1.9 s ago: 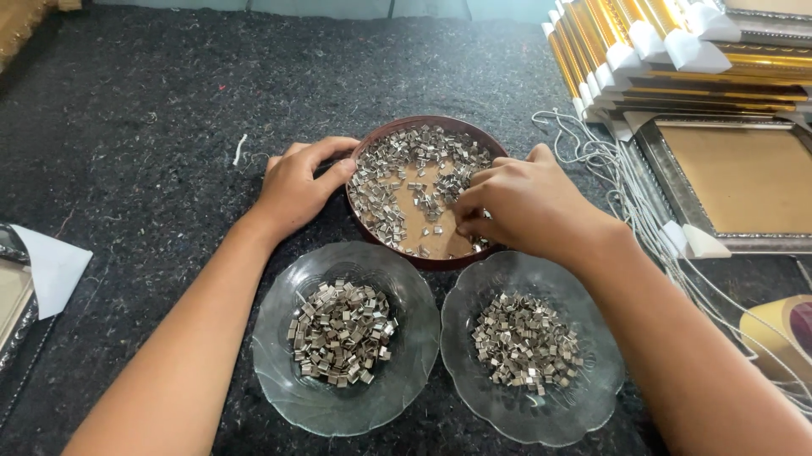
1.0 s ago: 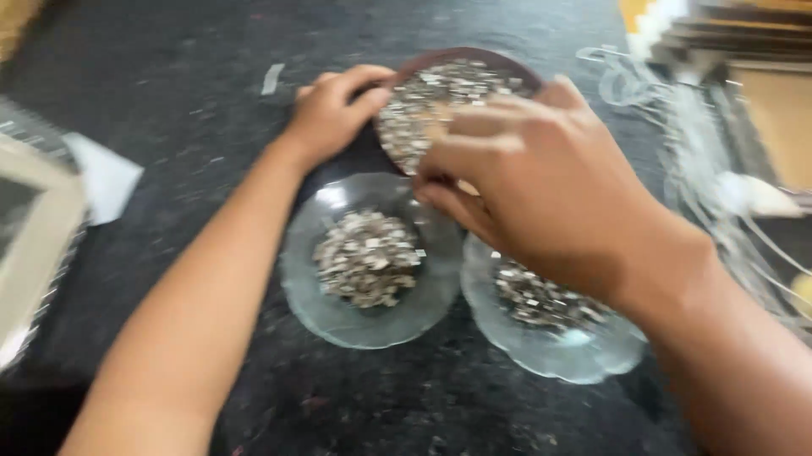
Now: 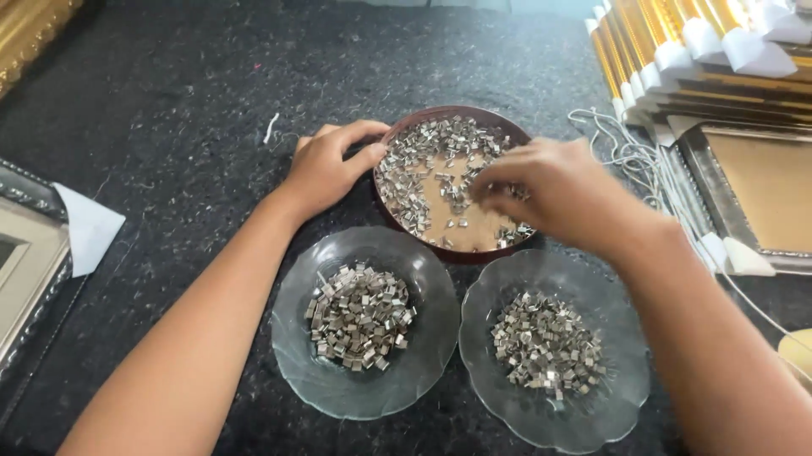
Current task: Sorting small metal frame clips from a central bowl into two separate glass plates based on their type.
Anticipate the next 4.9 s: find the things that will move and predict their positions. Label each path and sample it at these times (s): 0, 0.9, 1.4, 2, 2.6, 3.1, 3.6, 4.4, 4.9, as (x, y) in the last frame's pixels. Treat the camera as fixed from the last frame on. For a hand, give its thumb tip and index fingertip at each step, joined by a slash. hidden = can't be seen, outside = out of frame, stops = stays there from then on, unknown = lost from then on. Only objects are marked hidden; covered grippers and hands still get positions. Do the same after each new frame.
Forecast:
small metal frame clip: hidden hidden (474, 224) (469, 226) (473, 232) (386, 246) hidden hidden hidden
right hand: (484, 207)/(469, 202) (485, 209)/(459, 203) (479, 234)/(473, 223) (475, 234)/(461, 224) (476, 224)/(479, 224) (399, 257)/(384, 237) (525, 195)/(506, 166) (506, 189)/(494, 187) (501, 181)/(499, 172)

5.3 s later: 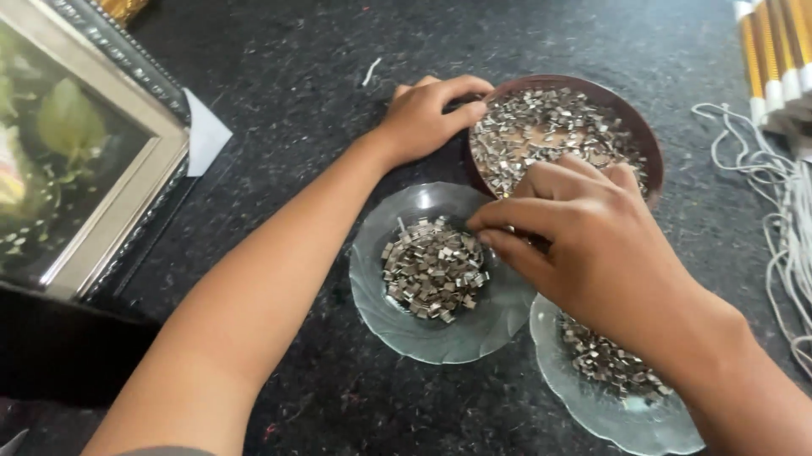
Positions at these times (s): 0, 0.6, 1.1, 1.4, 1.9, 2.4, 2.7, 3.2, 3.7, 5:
small metal frame clips: hidden hidden hidden hidden (584, 197) (568, 191) (572, 190) (597, 169) (582, 184) hidden
right hand: (484, 249)/(474, 230) (604, 206)/(583, 218) (602, 189)/(572, 178) (606, 184)/(584, 170) (585, 200)/(579, 194) (575, 199)/(566, 190) (579, 203)/(566, 187) (609, 171)/(596, 177) (593, 190)/(586, 187) (574, 155)/(546, 127)

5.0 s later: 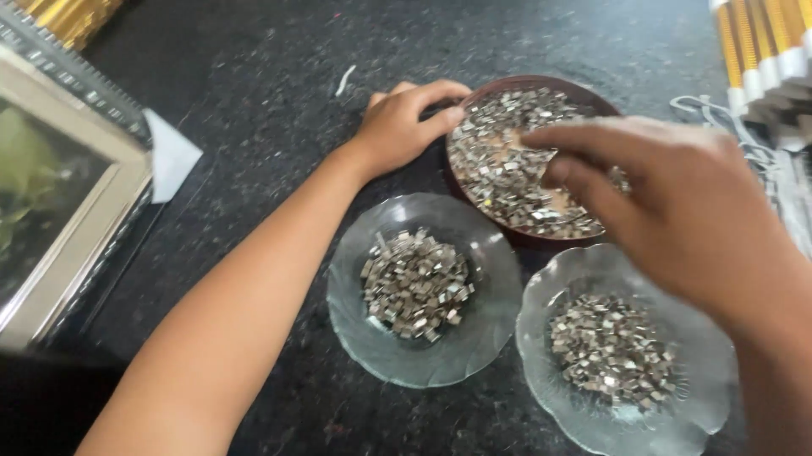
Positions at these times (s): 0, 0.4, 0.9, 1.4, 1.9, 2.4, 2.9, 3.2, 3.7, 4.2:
small metal frame clips: hidden hidden (557, 210) (588, 177) (559, 193) (534, 168) (468, 232) (452, 257) (451, 254) hidden
right hand: (551, 166)/(521, 137) (575, 208)/(559, 204) (572, 223)/(546, 209) (601, 181)/(595, 186) (568, 203)/(560, 185) (541, 172)/(536, 173) (475, 245)/(454, 217) (458, 266)/(448, 253) (466, 262)/(437, 235) (468, 253)/(447, 223)

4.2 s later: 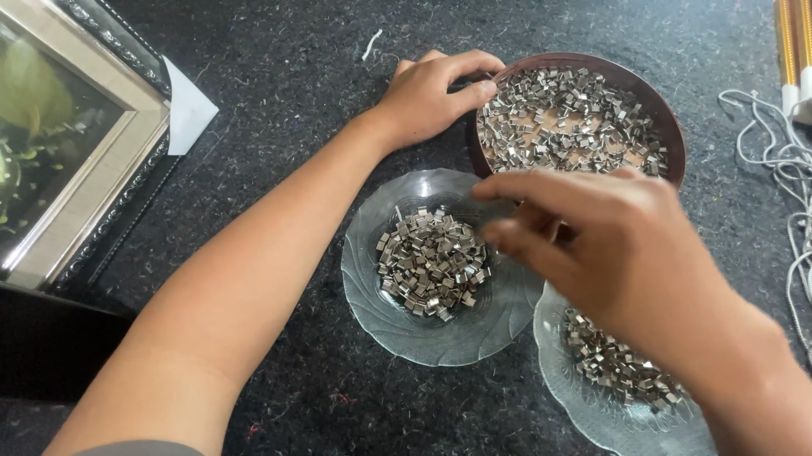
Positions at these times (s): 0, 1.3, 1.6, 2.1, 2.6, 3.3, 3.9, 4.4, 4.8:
small metal frame clips: hidden (593, 190) (607, 186) (603, 195) (595, 192) (608, 178) (621, 157) (594, 171) (592, 170)
right hand: (495, 233)/(476, 198) (593, 202)/(598, 189) (616, 196)/(612, 199) (619, 209)/(607, 194) (607, 199)/(603, 192) (625, 183)/(613, 184) (631, 175)/(623, 162) (605, 178)/(599, 174) (602, 179)/(601, 178)

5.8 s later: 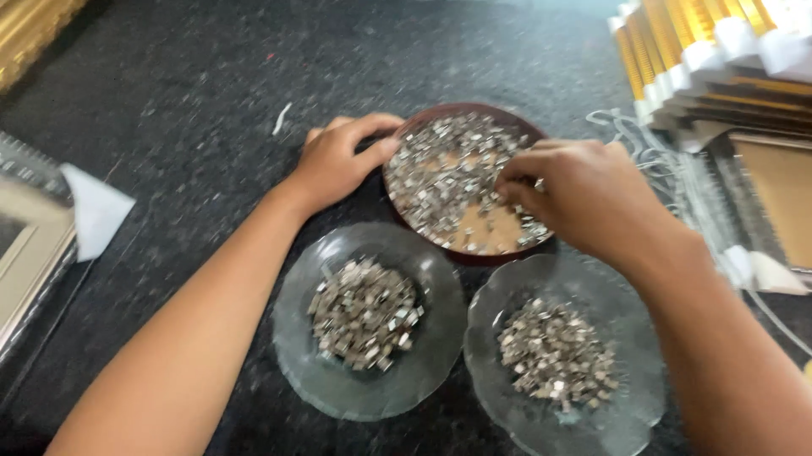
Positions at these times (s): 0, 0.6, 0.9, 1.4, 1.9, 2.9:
right hand: (506, 190)/(504, 196) (403, 265)/(383, 241) (469, 203)/(441, 182) (514, 198)/(487, 185) (482, 220)/(477, 223) (487, 225)/(483, 225)

